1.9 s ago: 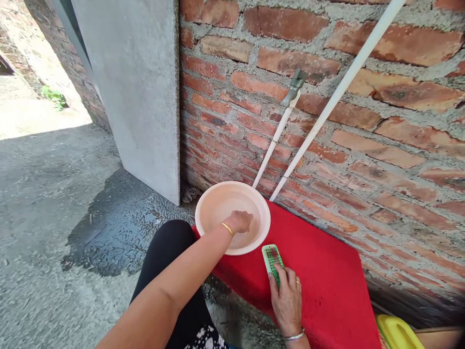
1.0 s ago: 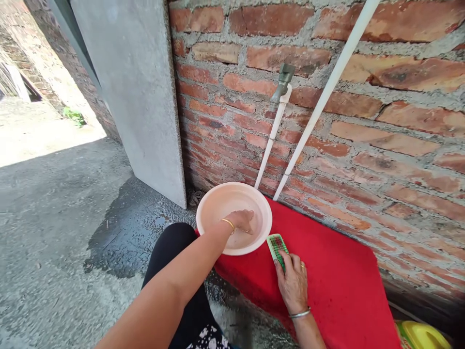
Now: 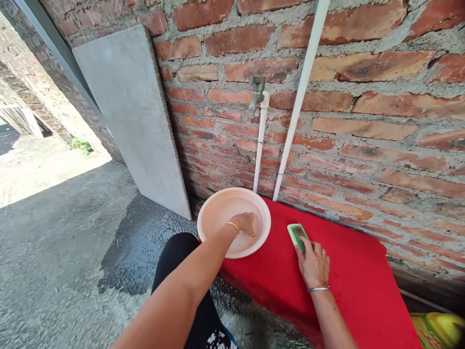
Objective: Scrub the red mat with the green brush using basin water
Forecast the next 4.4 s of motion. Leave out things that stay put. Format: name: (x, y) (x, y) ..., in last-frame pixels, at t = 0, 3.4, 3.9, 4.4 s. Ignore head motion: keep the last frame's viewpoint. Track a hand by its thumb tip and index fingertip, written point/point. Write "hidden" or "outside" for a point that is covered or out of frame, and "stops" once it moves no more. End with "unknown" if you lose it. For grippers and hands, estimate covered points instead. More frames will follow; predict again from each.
green scrub brush: (299, 238) (332, 254) (332, 254) (306, 252)
right hand: (299, 246)/(301, 239) (329, 261)/(337, 253) (328, 260)/(335, 253) (304, 260)/(307, 251)

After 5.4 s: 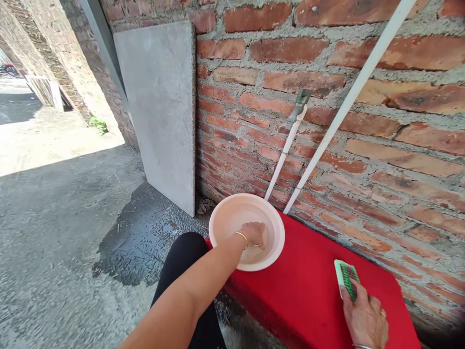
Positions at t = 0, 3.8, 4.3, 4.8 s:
green scrub brush: (348, 281) (364, 310) stops
right hand: (343, 285)/(352, 279) (361, 317)/(373, 313) (362, 318)/(371, 312) (361, 318)/(367, 314)

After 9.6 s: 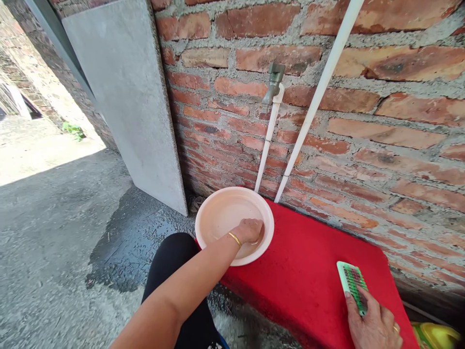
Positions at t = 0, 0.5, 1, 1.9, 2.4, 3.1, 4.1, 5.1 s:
green scrub brush: (354, 287) (354, 287) (354, 288) (354, 287) (354, 287) (347, 287) (374, 302) (370, 289)
right hand: (350, 294)/(363, 289) (350, 293)/(363, 289) (350, 293)/(362, 289) (350, 293)/(362, 288) (350, 292)/(362, 289) (342, 294)/(350, 288) (363, 306)/(370, 299) (367, 295)/(379, 290)

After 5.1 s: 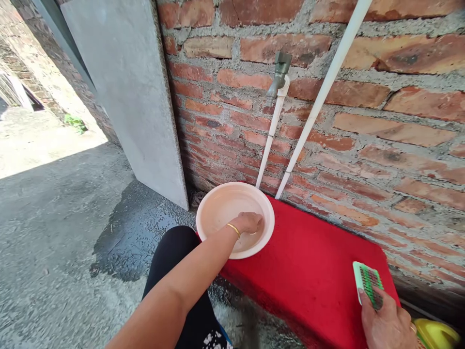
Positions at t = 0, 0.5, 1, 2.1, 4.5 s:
green scrub brush: (369, 286) (311, 272) (324, 251) (301, 252) (330, 266)
right hand: (366, 291)/(378, 287) (309, 284)/(312, 274) (322, 257)/(327, 253) (301, 260)/(304, 253) (326, 274)/(334, 269)

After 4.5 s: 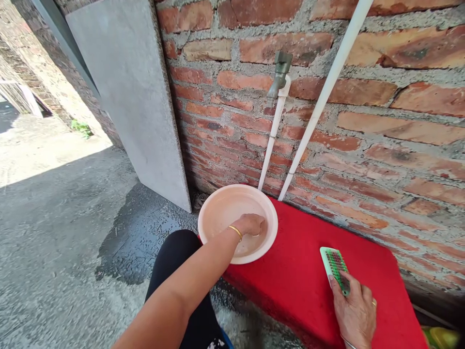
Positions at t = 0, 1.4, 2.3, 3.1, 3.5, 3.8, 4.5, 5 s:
green scrub brush: (336, 270) (336, 271) (336, 272) (362, 279) (310, 277) (294, 257) (326, 284) (295, 250)
right hand: (333, 279)/(341, 273) (333, 279)/(341, 273) (332, 278)/(340, 273) (358, 284)/(368, 282) (309, 289)/(313, 279) (296, 267)/(298, 259) (324, 296)/(329, 285) (298, 259)/(299, 252)

